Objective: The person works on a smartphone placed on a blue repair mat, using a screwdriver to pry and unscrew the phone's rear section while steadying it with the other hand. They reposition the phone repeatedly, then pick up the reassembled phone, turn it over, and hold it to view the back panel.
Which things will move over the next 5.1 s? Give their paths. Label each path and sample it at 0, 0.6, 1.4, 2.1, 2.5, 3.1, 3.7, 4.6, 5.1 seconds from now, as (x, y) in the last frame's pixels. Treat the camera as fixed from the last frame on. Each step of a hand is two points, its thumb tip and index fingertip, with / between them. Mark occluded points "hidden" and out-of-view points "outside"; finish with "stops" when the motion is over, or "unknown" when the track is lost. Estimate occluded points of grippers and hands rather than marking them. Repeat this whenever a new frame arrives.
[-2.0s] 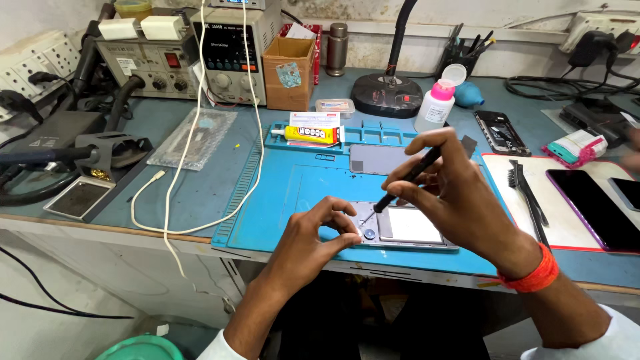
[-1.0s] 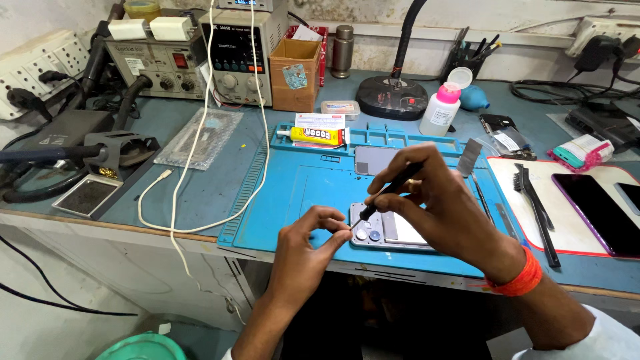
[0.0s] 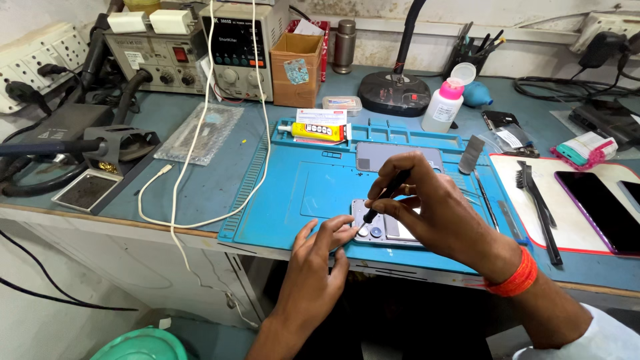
black precision screwdriver: (383, 199) (375, 195) (369, 194) (363, 197) (367, 195) (369, 197) (375, 193) (465, 196) (456, 200)
left hand: (343, 251)/(349, 220) (337, 247)/(339, 211) (334, 243)/(333, 207) (333, 246)/(331, 210) (340, 236)/(337, 200) (347, 225)/(351, 213) (350, 233)/(353, 216) (342, 201)/(338, 176) (352, 187)/(346, 165)
right hand: (377, 207)/(386, 174) (373, 201)/(373, 171) (356, 201)/(361, 173) (357, 202)/(365, 178) (362, 197)/(367, 171) (364, 204)/(366, 173) (364, 202)/(373, 169) (467, 192)/(492, 176) (458, 197)/(484, 177)

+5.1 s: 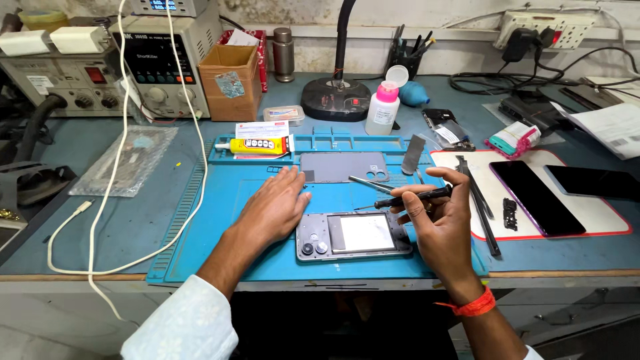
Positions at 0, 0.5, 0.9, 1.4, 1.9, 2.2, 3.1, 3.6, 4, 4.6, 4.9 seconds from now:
black precision screwdriver: (405, 199) (405, 200) (405, 202) (405, 200) (404, 201) (404, 201) (404, 203) (404, 203) (405, 201) (380, 207) (376, 206)
left hand: (308, 196)/(301, 174) (304, 198)/(305, 183) (303, 191)/(301, 187) (300, 188)/(297, 183) (293, 192)/(287, 191) (290, 193)/(289, 190) (292, 188)/(290, 182) (311, 216)/(312, 208) (319, 228)/(319, 219) (317, 237)/(314, 210) (319, 237)/(316, 210)
right hand: (406, 196)/(428, 174) (404, 197)/(425, 174) (404, 197)/(425, 174) (405, 197)/(425, 175) (404, 197)/(424, 176) (403, 197)/(423, 176) (404, 198)/(423, 176) (405, 198)/(424, 178) (405, 199)/(426, 177) (386, 205)/(406, 178) (381, 203)/(403, 174)

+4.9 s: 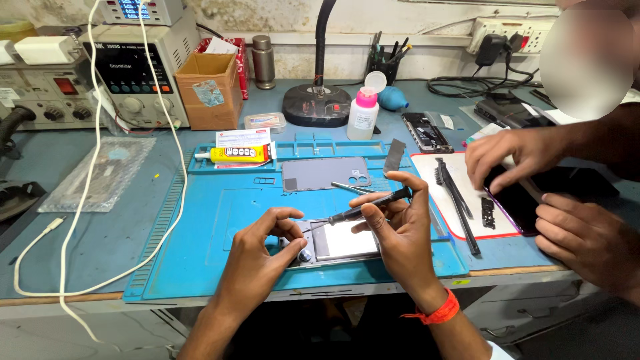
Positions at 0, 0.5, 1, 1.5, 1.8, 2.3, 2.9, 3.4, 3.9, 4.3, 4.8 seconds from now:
right hand: (364, 207)/(385, 177) (361, 210)/(379, 177) (353, 214)/(374, 159) (352, 210)/(373, 154) (351, 212)/(368, 157) (351, 214)/(367, 160) (353, 214)/(377, 162) (354, 214)/(377, 167) (354, 219)/(373, 170) stops

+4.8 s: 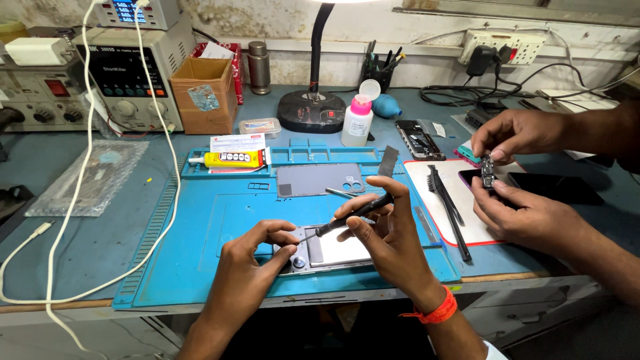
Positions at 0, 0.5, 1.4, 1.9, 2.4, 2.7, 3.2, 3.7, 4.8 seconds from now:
left hand: (295, 249)/(290, 226) (292, 245)/(289, 225) (295, 247)/(291, 226) (293, 248)/(289, 228) (292, 246)/(288, 226) (288, 239)/(283, 225) (288, 240)/(285, 228) (286, 239)/(282, 228) (249, 240)/(247, 229)

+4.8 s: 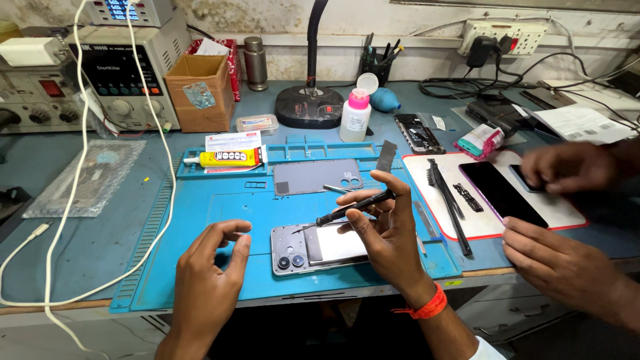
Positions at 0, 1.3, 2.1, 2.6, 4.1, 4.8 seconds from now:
black precision screwdriver: (343, 212) (358, 209) (325, 220) (308, 219) stops
left hand: (248, 238)/(246, 227) (281, 233)/(280, 222) (284, 231)/(284, 220) (281, 231)/(279, 219) (260, 189)/(255, 185) (263, 196)/(258, 184)
right hand: (350, 213)/(370, 173) (361, 211)/(372, 157) (331, 228)/(314, 182) (305, 225)/(293, 187) (301, 225)/(304, 191) (294, 227)/(299, 192)

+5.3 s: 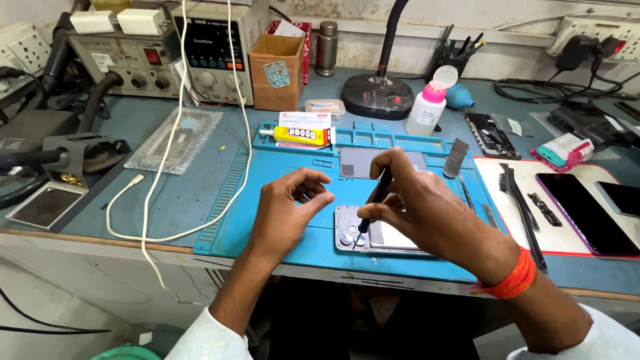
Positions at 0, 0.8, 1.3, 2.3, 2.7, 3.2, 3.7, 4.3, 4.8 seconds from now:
black precision screwdriver: (373, 207) (382, 177) (383, 169) (370, 167) (364, 167) (361, 166) (365, 165) (366, 168) (359, 165)
left hand: (331, 196)/(327, 184) (345, 226)/(345, 197) (347, 215)/(345, 190) (342, 211)/(350, 174) (340, 208)/(348, 173) (309, 182)/(312, 168) (314, 183)/(312, 180) (323, 180)/(317, 178) (334, 192)/(333, 180)
right hand: (366, 213)/(380, 177) (376, 179)/(397, 144) (381, 165)/(399, 133) (364, 170)/(370, 133) (360, 167)/(358, 136) (351, 164)/(360, 133) (359, 161)/(372, 133) (359, 160)/(368, 140) (352, 164)/(352, 126)

